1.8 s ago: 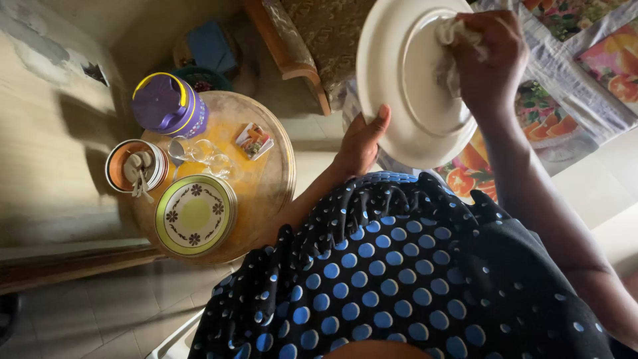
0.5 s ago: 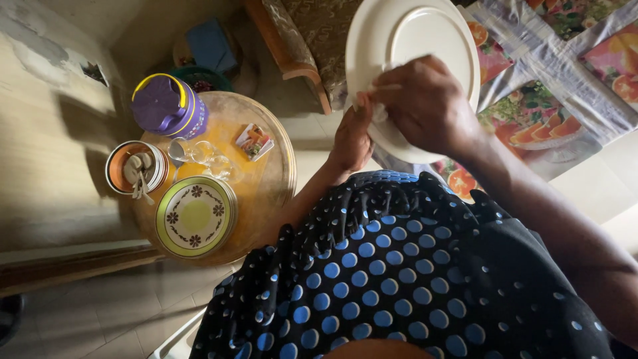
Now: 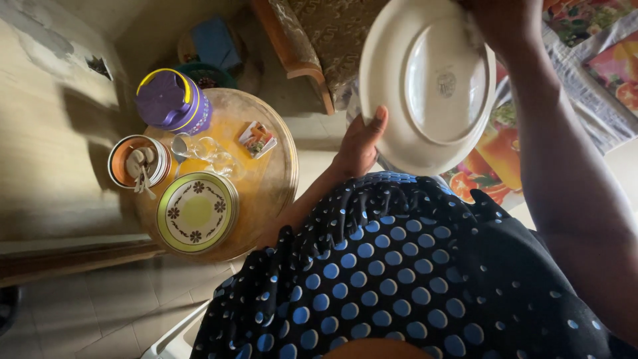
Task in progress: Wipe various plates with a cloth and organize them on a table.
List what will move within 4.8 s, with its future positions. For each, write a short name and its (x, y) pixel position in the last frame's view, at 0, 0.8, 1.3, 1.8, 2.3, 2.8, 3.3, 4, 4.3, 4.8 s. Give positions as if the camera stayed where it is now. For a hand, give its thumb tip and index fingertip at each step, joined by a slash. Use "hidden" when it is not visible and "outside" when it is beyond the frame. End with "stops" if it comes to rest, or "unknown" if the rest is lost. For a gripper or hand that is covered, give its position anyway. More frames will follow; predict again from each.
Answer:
pink-rimmed floral plate: (428, 82) (404, 51) (397, 52) (432, 73) (485, 50) (428, 69) (433, 76) (429, 85) (427, 91) (459, 103)
small white cloth: (473, 32) (431, 95) (444, 101) (516, 80) (581, 68) (405, 134) (433, 104) (392, 111) (428, 136) (483, 168)
left hand: (383, 130)/(389, 108) (356, 86)/(375, 72) (337, 89)/(360, 70) (351, 95)/(374, 82) (385, 86)/(359, 47) (384, 108)/(385, 78) (374, 116)/(373, 92) (367, 118)/(369, 97) (365, 118)/(367, 92) (389, 121)/(386, 110)
right hand: (471, 7)/(472, 9) (440, 107)/(443, 93) (442, 117)/(449, 114) (537, 66)/(517, 60) (514, 88)/(541, 58) (407, 137)/(403, 120) (448, 111)/(443, 101) (405, 114)/(401, 102) (426, 156)/(429, 140) (513, 145)/(524, 159)

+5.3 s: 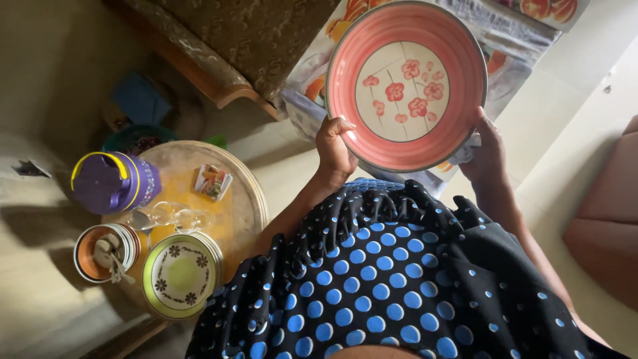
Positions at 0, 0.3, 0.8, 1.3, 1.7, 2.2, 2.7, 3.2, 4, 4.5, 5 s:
pink-rimmed floral plate: (405, 88) (401, 89) (381, 101) (385, 107) (432, 103) (494, 110) (497, 112) (495, 95) (559, 93) (533, 86) (550, 66)
small white cloth: (467, 152) (459, 149) (433, 163) (435, 172) (489, 167) (542, 182) (539, 188) (542, 164) (625, 147) (596, 140) (624, 109)
left hand: (348, 125)/(347, 102) (345, 126)/(346, 102) (324, 129)/(326, 111) (326, 134)/(319, 134) (367, 134)/(359, 136) (422, 135)/(417, 125) (422, 128)/(419, 128) (428, 122)/(430, 102) (499, 127)/(496, 108) (475, 123)/(472, 102) (495, 114)/(490, 95)
right hand: (481, 111)/(459, 105) (468, 112)/(450, 105) (435, 135)/(432, 127) (440, 145)/(434, 137) (494, 138)/(484, 132) (552, 156)/(546, 153) (554, 161)/(549, 155) (551, 137)/(545, 135) (626, 119)/(616, 116) (601, 113)/(595, 110) (624, 81)/(614, 79)

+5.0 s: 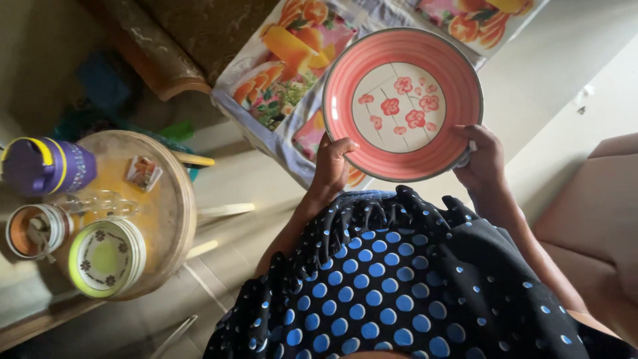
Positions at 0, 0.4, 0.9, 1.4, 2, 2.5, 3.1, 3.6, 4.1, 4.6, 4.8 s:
pink-rimmed floral plate: (402, 106) (472, 92) (573, 91) (626, 89) outside outside outside outside outside outside outside
small white cloth: (466, 156) (532, 146) (619, 158) outside outside outside outside outside outside outside outside
left hand: (353, 146)/(349, 127) (412, 131)/(411, 109) (496, 121)/(500, 103) (542, 114)/(549, 94) (554, 70)/(562, 51) (573, 20)/(578, 4) outside outside outside outside outside
right hand: (466, 128)/(460, 125) (535, 118)/(526, 114) (628, 128)/(617, 122) outside outside outside outside outside outside outside outside

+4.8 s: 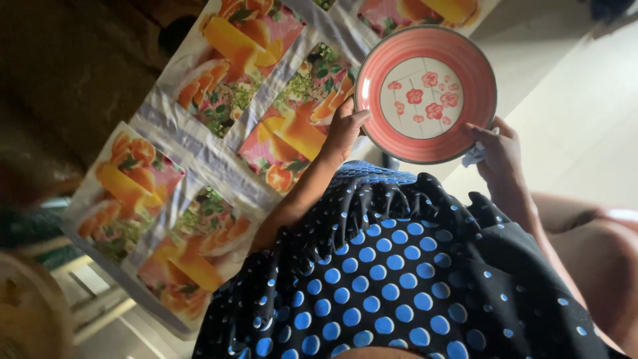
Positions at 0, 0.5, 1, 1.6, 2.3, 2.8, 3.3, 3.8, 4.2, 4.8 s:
pink-rimmed floral plate: (425, 96) (438, 47) (434, 19) (427, 5) (427, 5) outside stops
small white cloth: (475, 154) (495, 84) (492, 43) (485, 22) (485, 31) (437, 68) (379, 92) (283, 133) (263, 162) (234, 228)
left hand: (370, 113)/(375, 100) (394, 74)/(393, 66) (401, 50)/(396, 47) (399, 39)/(392, 39) (398, 43)/(386, 46) (424, 45)/(412, 48) (379, 63)/(357, 50) (298, 130)/(271, 109) (279, 155)/(237, 144) (246, 219)/(210, 218)
right hand: (471, 129)/(471, 116) (484, 61)/(485, 53) (473, 26)/(481, 25) (468, 7)/(473, 5) (471, 17)/(478, 8) (435, 48)/(437, 48) (364, 63)/(357, 51) (271, 142)/(257, 128) (253, 174)/(232, 164) (230, 247)/(192, 231)

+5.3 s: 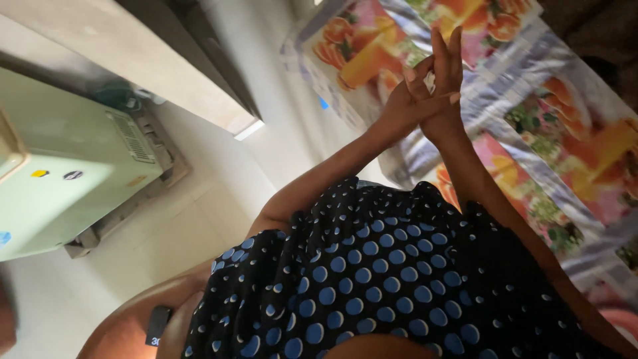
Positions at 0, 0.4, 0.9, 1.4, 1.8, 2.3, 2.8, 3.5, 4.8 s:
small white cloth: (430, 82) (351, 53) outside outside outside outside outside outside outside
left hand: (452, 99)/(438, 55) (372, 64)/(362, 29) (388, 1)/outside outside outside outside outside outside outside
right hand: (410, 76)/(437, 36) (332, 51)/(346, 9) outside outside outside outside outside outside outside

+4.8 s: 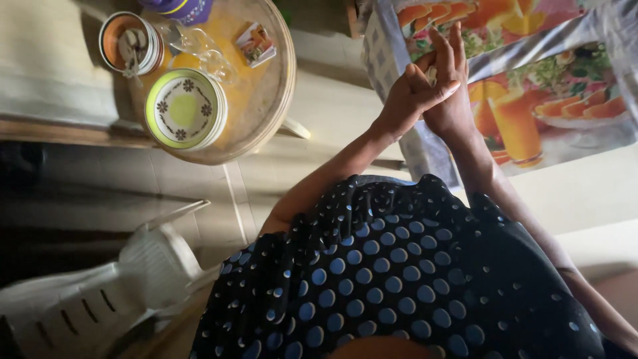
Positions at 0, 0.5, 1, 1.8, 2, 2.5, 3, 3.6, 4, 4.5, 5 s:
small white cloth: (431, 75) (399, 96) (357, 96) (218, 103) (209, 103) (208, 112) (226, 111) (225, 109) (236, 112) (232, 123) (230, 113)
green-rimmed floral plate: (182, 109) (182, 109) (182, 109) (182, 109) (182, 109) (182, 109) (183, 103) (189, 103) (197, 109) (187, 118) (177, 115)
left hand: (453, 83)/(448, 51) (414, 100)/(418, 72) (370, 103)/(372, 74) (210, 110)/(194, 84) (205, 104)/(186, 81) (182, 105)/(171, 96) (158, 112)/(135, 100) (155, 111)/(144, 99) (160, 115)/(153, 109) (149, 120)/(137, 117) (130, 128)/(132, 122)
right hand: (409, 74)/(438, 30) (380, 97)/(402, 54) (344, 98)/(359, 59) (208, 109)/(220, 87) (204, 105)/(209, 90) (204, 115)/(207, 104) (217, 112)/(231, 104) (217, 113)/(232, 103) (228, 116)/(243, 108) (224, 128)/(238, 118) (222, 119)/(234, 104)

